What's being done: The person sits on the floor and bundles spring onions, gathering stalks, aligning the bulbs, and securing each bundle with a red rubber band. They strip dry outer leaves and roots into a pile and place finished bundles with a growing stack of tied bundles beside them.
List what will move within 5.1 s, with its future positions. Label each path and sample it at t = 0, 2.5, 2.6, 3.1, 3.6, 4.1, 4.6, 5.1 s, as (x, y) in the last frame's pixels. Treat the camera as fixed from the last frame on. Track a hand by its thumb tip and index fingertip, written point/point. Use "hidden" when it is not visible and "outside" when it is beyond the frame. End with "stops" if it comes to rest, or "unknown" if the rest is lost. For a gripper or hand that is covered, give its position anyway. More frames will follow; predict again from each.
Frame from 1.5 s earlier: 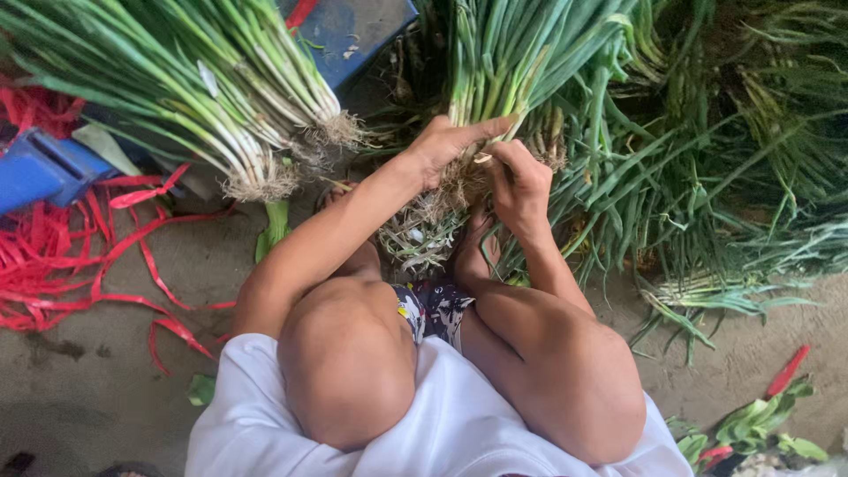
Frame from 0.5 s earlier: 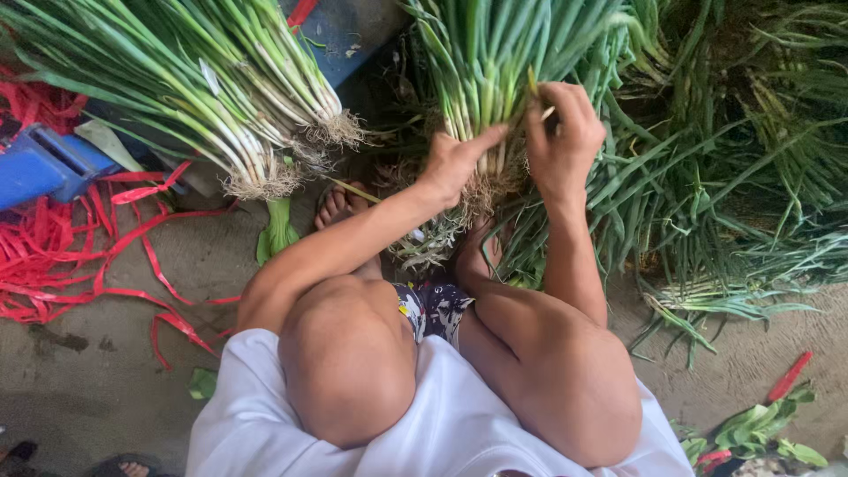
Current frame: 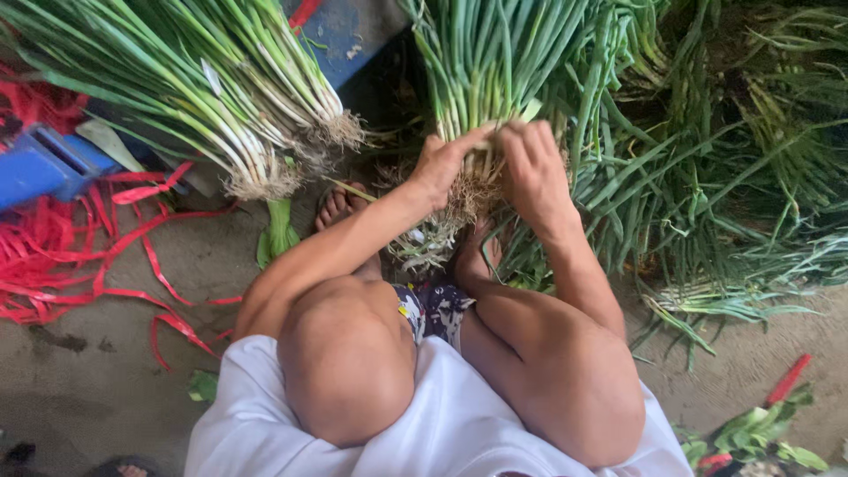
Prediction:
thick bunch of spring onions: (488, 73) outside outside outside (297, 17) stops
bunch of spring onions: hidden hidden hidden hidden (576, 107) (568, 101) (504, 114) (465, 83)
right hand: (513, 159)/(502, 136) (308, 74)/outside (311, 83)/outside (373, 38)/(373, 19) (530, 153)/(555, 133) (537, 173)/(579, 137) (526, 209)/(511, 191) (529, 143)/(511, 135)

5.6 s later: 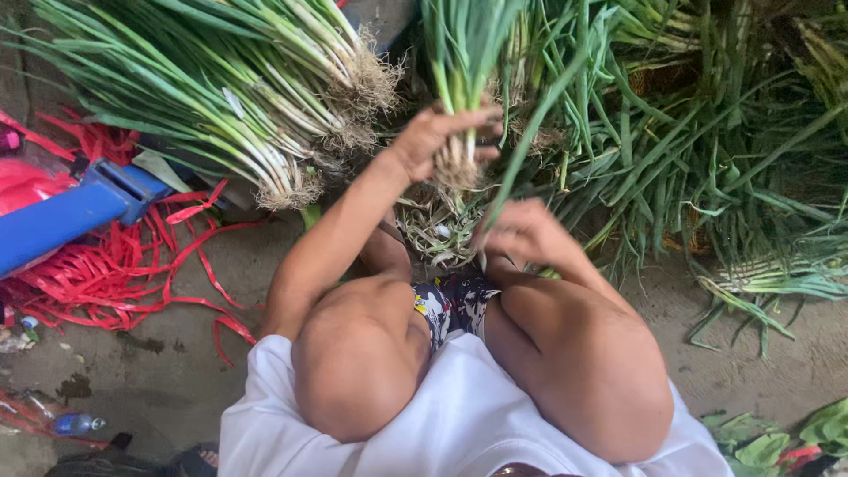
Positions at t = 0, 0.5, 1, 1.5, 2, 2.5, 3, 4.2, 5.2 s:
bunch of spring onions: (464, 60) (426, 22) (431, 19) (448, 41) (448, 14) (510, 66) (525, 49) (183, 103) (169, 119)
long green onion leaf: (533, 126) (414, 225) stops
left hand: (480, 111)/(493, 97) (439, 42)/(455, 9) (461, 54)/(459, 20) (475, 86)/(457, 39) (488, 71)/(493, 61) (522, 149)/(534, 139) (538, 178)/(529, 169) (226, 123)/(174, 124) (207, 195)/(150, 188)
right hand: (499, 316)/(506, 314) (505, 68)/(529, 72) (482, 122)/(506, 104) (459, 158)/(474, 139) (670, 172)/(676, 106) (533, 172)/(530, 155) (524, 117)/(525, 100) (257, 142)/(226, 75) (515, 74)/(547, 55)

